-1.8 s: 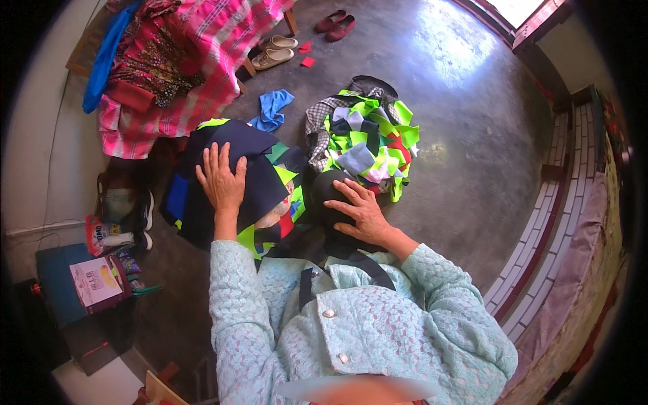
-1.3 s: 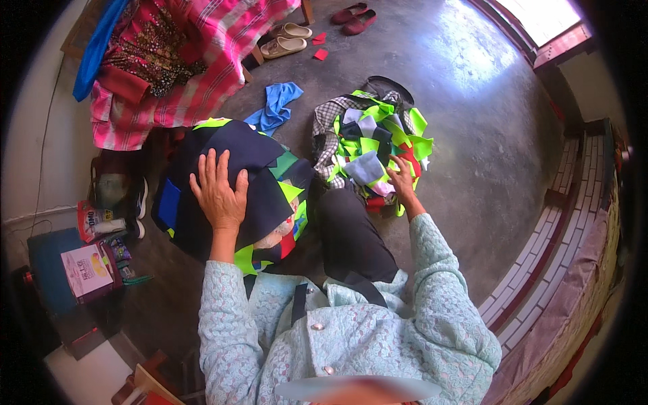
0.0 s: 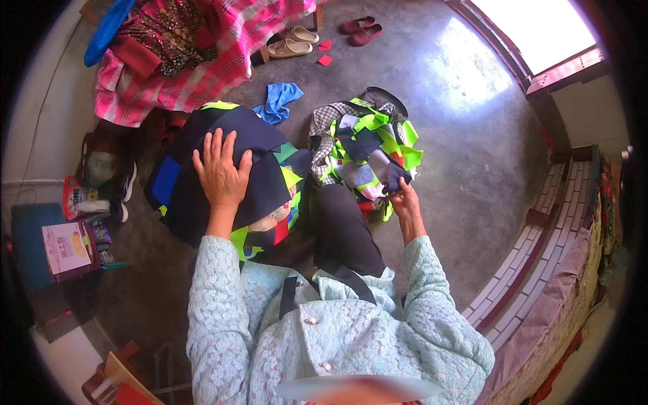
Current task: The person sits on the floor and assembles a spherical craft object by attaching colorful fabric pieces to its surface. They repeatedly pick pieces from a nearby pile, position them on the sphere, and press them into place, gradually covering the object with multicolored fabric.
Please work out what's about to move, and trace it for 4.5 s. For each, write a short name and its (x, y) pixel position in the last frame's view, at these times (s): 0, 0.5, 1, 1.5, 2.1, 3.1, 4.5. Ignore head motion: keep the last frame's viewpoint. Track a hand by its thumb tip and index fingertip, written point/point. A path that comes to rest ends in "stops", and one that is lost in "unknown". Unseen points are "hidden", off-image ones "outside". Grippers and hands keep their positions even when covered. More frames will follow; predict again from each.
light grey fabric piece: (380, 163) (408, 147) (384, 177) (338, 223) (211, 241) (181, 203) (167, 196)
long navy fabric strip: (396, 177) (432, 161) (417, 181) (380, 209) (357, 207) stops
left hand: (245, 152)/(231, 133) (249, 149)/(233, 130) (279, 157)/(263, 143) (337, 215)/(335, 208) (219, 207)/(220, 194) (179, 209)/(176, 207) (186, 204)/(178, 197)
right hand: (401, 176)/(402, 175) (442, 163)/(433, 156) (430, 174)/(416, 167) (385, 198)/(380, 190) (360, 200)/(364, 197) (359, 199)/(362, 196) (360, 200)/(361, 191)

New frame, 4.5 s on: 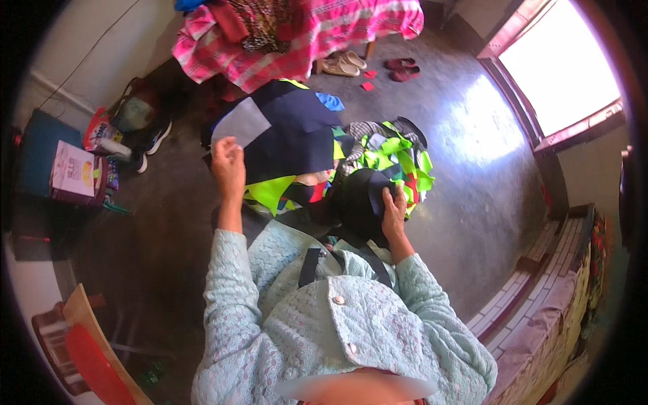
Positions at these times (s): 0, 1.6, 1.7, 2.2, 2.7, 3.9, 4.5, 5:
long navy fabric strip: (383, 194) (344, 201) (342, 205) (339, 206) (356, 206) (339, 207) (323, 219) (325, 221)
left hand: (240, 147)/(235, 139) (306, 212)/(313, 191) (297, 220)/(307, 197) (284, 218)/(295, 202) (326, 217)/(328, 215) (306, 223)/(308, 213) (286, 239)/(288, 230) (287, 246)/(288, 237)
right hand: (386, 188)/(387, 183) (371, 194)/(354, 191) (373, 193)/(356, 189) (396, 181)/(386, 172) (323, 236)/(320, 225) (363, 197)/(349, 195) (369, 192)/(353, 188) (375, 188)/(359, 180)

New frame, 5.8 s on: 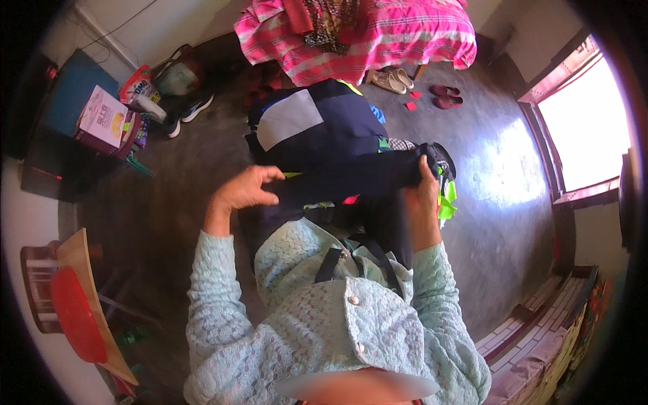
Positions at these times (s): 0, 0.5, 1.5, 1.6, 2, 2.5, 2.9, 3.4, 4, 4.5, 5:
long navy fabric strip: (346, 177) (343, 147) stops
neon green fabric piece: hidden hidden hidden hidden hidden hidden (413, 222) (418, 208) (459, 184) (423, 186) (383, 202)
bunch of pink and maroon fabric scraps: hidden hidden hidden hidden hidden hidden hidden (409, 220) (453, 200) (433, 205) (408, 197)
left hand: (276, 202)/(284, 181) (255, 156)/(250, 142) (353, 137)/(352, 117) (352, 137)/(351, 117) (351, 138)/(350, 117) (350, 141)/(348, 120) (350, 142)/(349, 121) (350, 143)/(348, 121) (352, 140)/(352, 119) (357, 139)/(355, 118) (359, 138)/(353, 114)
right hand: (422, 156)/(418, 149) (424, 144)/(416, 140) (398, 210)/(406, 193) (405, 212)/(407, 199) (409, 230)/(410, 228) (408, 224)/(415, 229) (403, 221)/(425, 224) (415, 211)/(415, 211) (471, 193)/(470, 191) (447, 197)/(448, 188) (392, 230)/(397, 216)

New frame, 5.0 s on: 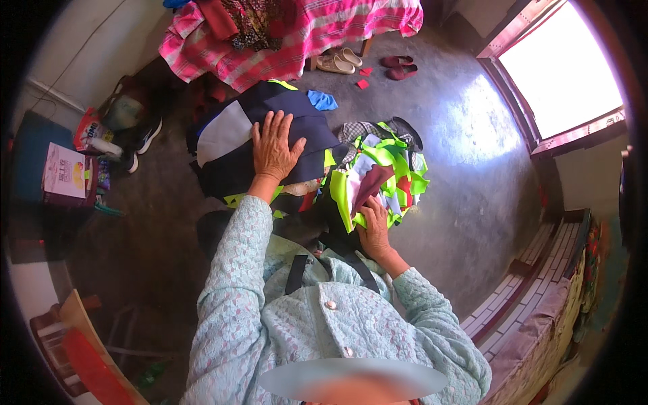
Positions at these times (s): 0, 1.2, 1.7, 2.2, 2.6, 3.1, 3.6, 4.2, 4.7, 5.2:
neon green fabric piece: (342, 198) (350, 210) (347, 219) (347, 214) (323, 189) (237, 149) stops
left hand: (302, 138)/(290, 115) (340, 211)/(337, 204) (343, 231)/(341, 214) (329, 222)/(323, 216) (316, 198)/(314, 190) (219, 145)/(214, 135) (222, 150)/(219, 138) (211, 159)/(191, 137) (216, 163)/(206, 142) (212, 140)/(208, 125)
right hand: (358, 225)/(360, 210) (363, 220)/(369, 194) (351, 214)/(364, 199) (375, 200)/(377, 199) (365, 203)/(372, 199) stops

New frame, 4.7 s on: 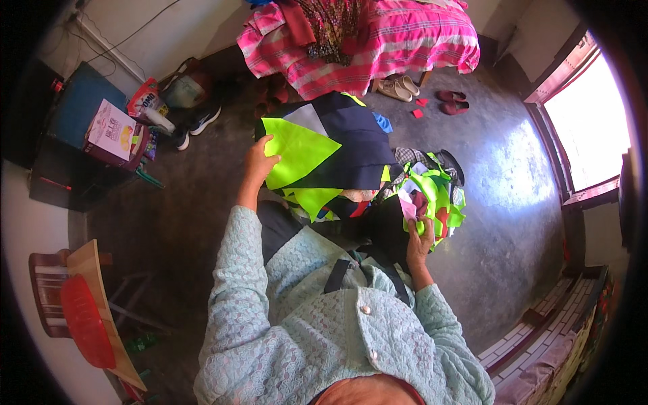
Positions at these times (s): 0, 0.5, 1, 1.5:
left hand: (276, 157)/(271, 136) (277, 135)/(275, 121) (300, 144)/(299, 124) (401, 214)/(406, 201)

